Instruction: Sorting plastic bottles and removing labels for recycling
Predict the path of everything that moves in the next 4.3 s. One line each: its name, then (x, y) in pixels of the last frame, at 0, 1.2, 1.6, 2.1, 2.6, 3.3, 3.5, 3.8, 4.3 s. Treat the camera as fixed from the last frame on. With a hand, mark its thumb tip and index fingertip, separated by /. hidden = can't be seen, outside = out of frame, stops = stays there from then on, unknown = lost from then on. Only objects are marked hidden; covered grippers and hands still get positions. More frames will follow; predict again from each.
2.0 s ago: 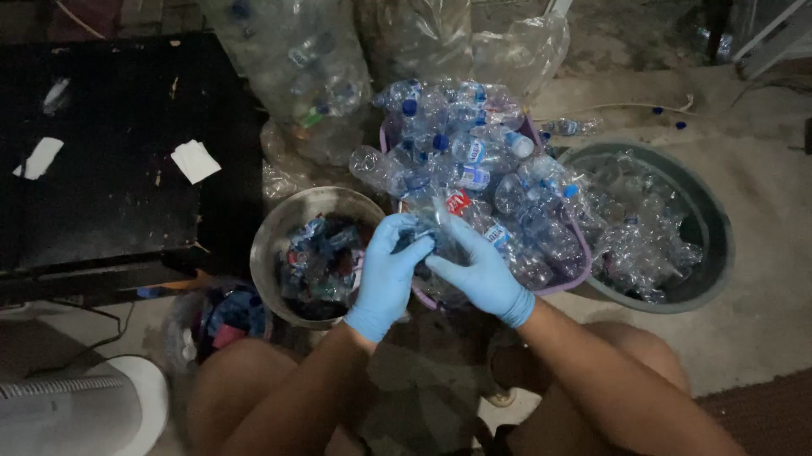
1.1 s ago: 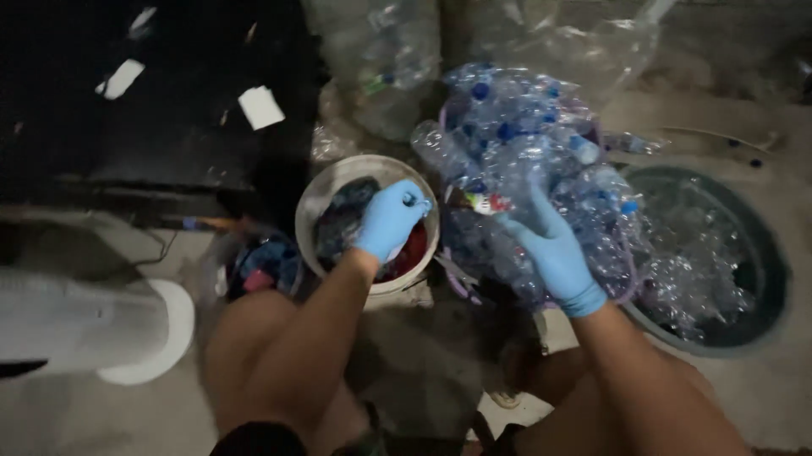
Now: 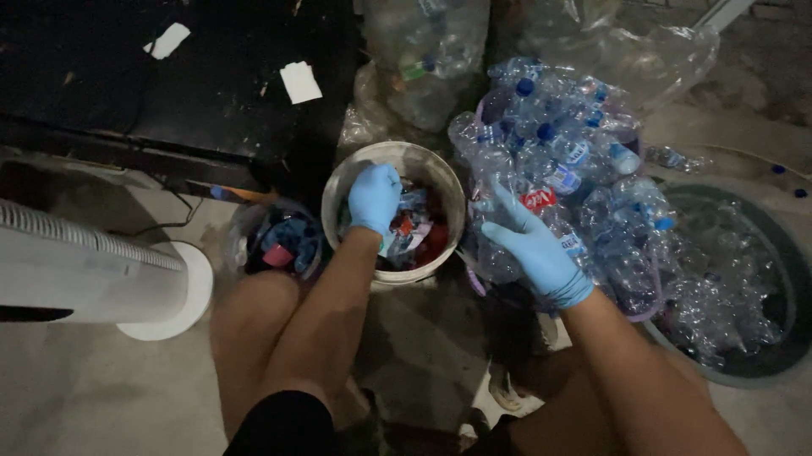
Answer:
clear plastic bottle with blue neck ring: (492, 203) (460, 223) (451, 215) (471, 207) (457, 214) (450, 225) (452, 222) (487, 213) (680, 162)
left hand: (398, 185)/(394, 184) (463, 170)/(471, 165) (464, 190)/(453, 180) (459, 142)/(470, 140) (463, 152)/(463, 150) (457, 190)/(451, 193) (453, 183)/(447, 189) (489, 150)/(487, 152) (477, 196)/(465, 184)
right hand: (484, 229)/(495, 182) (466, 236)/(447, 243) (436, 246)/(450, 240) (468, 218)/(461, 231) (444, 232)/(443, 225) (455, 242)/(455, 245) (455, 241)/(456, 241) (484, 239)/(490, 232) (663, 193)/(663, 186)

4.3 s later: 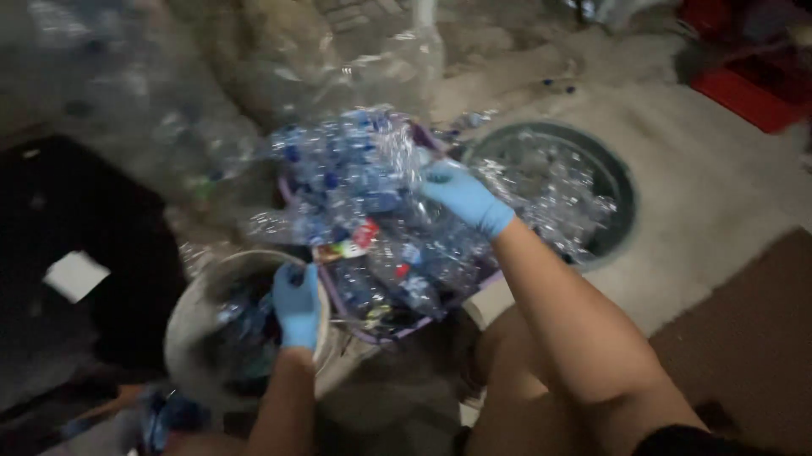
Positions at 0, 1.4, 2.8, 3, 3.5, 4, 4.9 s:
clear plastic bottle with blue neck ring: (409, 162) (550, 199) hidden hidden hidden hidden hidden
clear plastic bottle with red neck ring: (378, 244) (378, 244) (378, 249) (386, 244) (340, 247) (294, 296) (338, 291)
red bottle cap: (402, 270) (402, 270) (402, 270) (409, 272) (338, 275) (204, 282) (259, 305)
red Vit label: (365, 234) (365, 234) (367, 238) (372, 236) (329, 245) (296, 298) (344, 292)
left hand: (311, 268)/(296, 264) (320, 293)/(312, 283) (323, 289)/(302, 272) (324, 291)/(303, 274) (290, 273)/(282, 270) (267, 287)/(247, 266) (274, 305)/(269, 298)
right hand: (413, 191)/(416, 183) (534, 210)/(541, 214) (362, 238)/(371, 219) (367, 237)/(378, 219) (348, 251)/(331, 233) (301, 323)/(272, 263) (338, 315)/(315, 265)

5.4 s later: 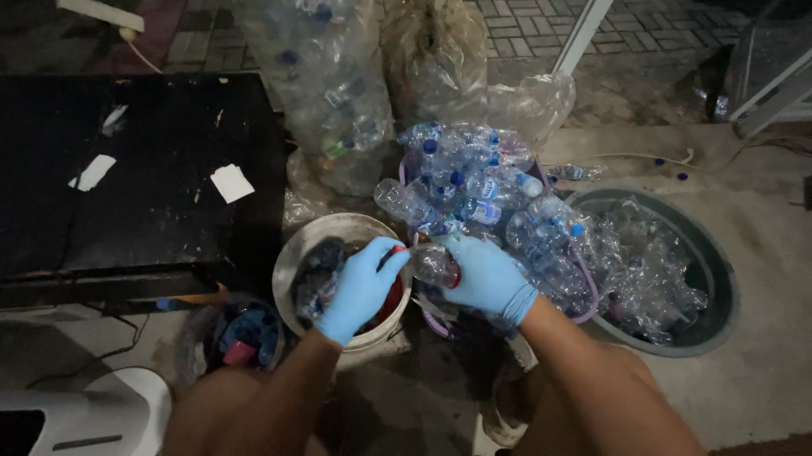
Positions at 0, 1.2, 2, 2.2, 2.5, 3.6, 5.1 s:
clear plastic bottle with red neck ring: (449, 270) (427, 225) (404, 224) (398, 257) (416, 248) (412, 253) (393, 253)
red bottle cap: (398, 251) (222, 300) hidden hidden hidden hidden hidden
red Vit label: (453, 274) (446, 238) (416, 236) (409, 269) (423, 259) (410, 251) (392, 252)
dark-handled scissors: (441, 317) (441, 317) (441, 317) (441, 317) (441, 317) (441, 317) (465, 296)
left hand: (407, 253)/(406, 247) (220, 308)/(225, 300) (254, 254)/(240, 244) (385, 262)/(354, 226) (414, 220)/(405, 207) (404, 204)/(401, 200) (366, 215)/(378, 197)
right hand: (444, 293)/(443, 250) (432, 268)/(426, 244) (375, 275)/(374, 226) (376, 297)/(383, 233) (412, 301)/(425, 259) (455, 318)/(458, 264) (485, 312)/(450, 304)

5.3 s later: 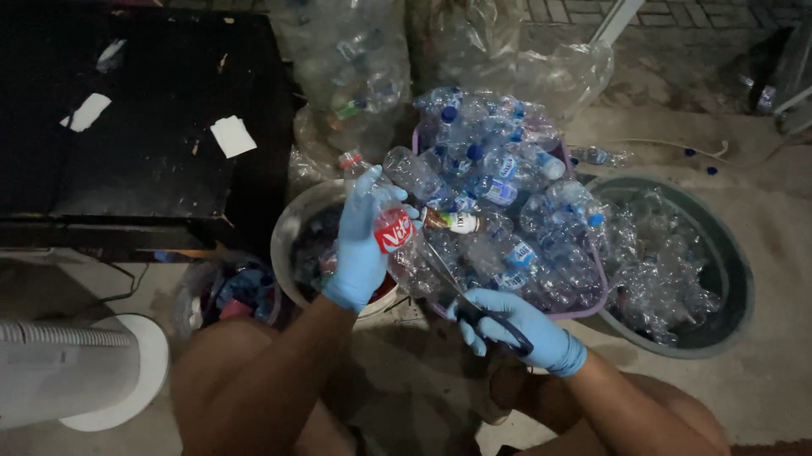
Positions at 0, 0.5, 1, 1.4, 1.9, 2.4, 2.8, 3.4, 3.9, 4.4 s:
clear plastic bottle with red neck ring: (395, 231) (403, 235) (408, 231) (394, 227) (405, 234) (409, 237) (412, 239) (374, 216) (382, 221) (420, 248)
red Vit label: (395, 231) (404, 235) (409, 231) (398, 229) (407, 236) (411, 238) (413, 241) (376, 218) (384, 222) (420, 249)
dark-handled scissors: (464, 301) (458, 298) (462, 299) (500, 289) (466, 305) (465, 304) (476, 294) (463, 300) (456, 297) hidden
left hand: (367, 192)/(378, 170) (387, 200)/(387, 172) (396, 197)/(393, 167) (381, 190)/(381, 168) (388, 200)/(391, 174) (396, 201)/(394, 174) (402, 205)/(402, 181) (360, 178)/(350, 164) (372, 181)/(360, 166) (405, 209)/(415, 191)
right hand: (480, 321)/(454, 314) (469, 318)/(450, 307) (473, 326)/(455, 308) (510, 315)/(483, 294) (473, 321)/(462, 323) (468, 320)/(458, 323) (480, 316)/(463, 305) (470, 315)/(473, 300) (462, 312)/(468, 300) (449, 277)/(438, 236)

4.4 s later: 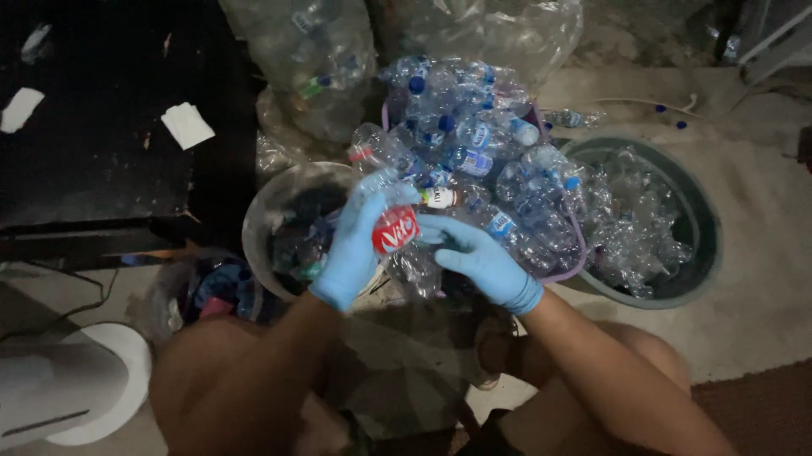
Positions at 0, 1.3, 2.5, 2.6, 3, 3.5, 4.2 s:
clear plastic bottle with red neck ring: (395, 228) (430, 202) (435, 199) (435, 199) (429, 198) stops
red Vit label: (395, 229) (428, 205) (434, 202) (435, 199) (426, 199) stops
left hand: (375, 188)/(385, 168) (403, 204)/(393, 207) (436, 223)/(420, 205) (425, 217)/(417, 210) (405, 204)/(410, 199) (406, 216)/(407, 200) (403, 205)/(401, 193)
right hand: (425, 256)/(412, 214) (446, 237)/(462, 185) (429, 268)/(450, 191) (429, 264)/(455, 202) (433, 263)/(444, 203) (450, 266)/(445, 209) (467, 240)/(439, 207)

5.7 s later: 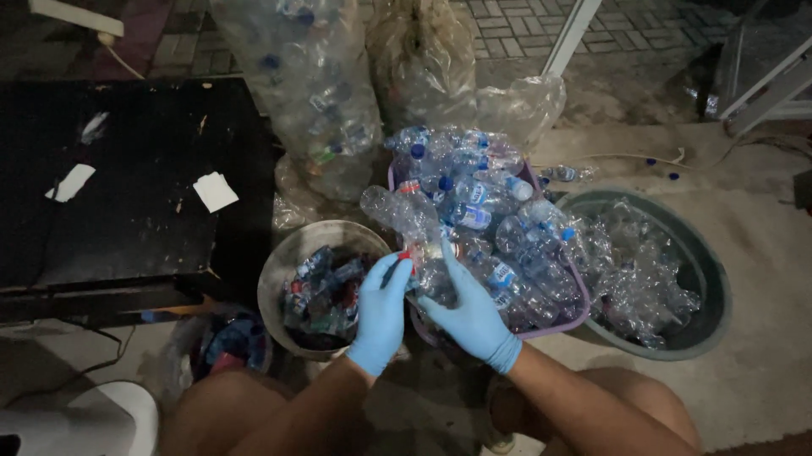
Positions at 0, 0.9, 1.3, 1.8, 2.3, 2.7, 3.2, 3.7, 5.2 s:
clear plastic bottle with red neck ring: (426, 253) (421, 254) (423, 252) (424, 257) (453, 206) (405, 226) (373, 271) (384, 275) (397, 270)
red Vit label: (406, 256) (411, 264) (408, 257) (401, 254) (284, 227) hidden hidden hidden hidden
left hand: (407, 262)/(403, 253) (412, 262)/(402, 256) (409, 261)/(405, 252) (408, 260)/(405, 256) (296, 227)/(301, 215) (344, 234)/(333, 225) (320, 236)/(355, 201) (386, 239)/(374, 240) (392, 230)/(383, 237)
right hand: (421, 306)/(442, 241) (435, 312)/(437, 245) (426, 307)/(431, 249) (432, 311)/(432, 253) (461, 267)/(465, 216) (416, 272)/(401, 232) (432, 282)/(370, 296) (374, 302)/(386, 294) (404, 301)/(404, 296)

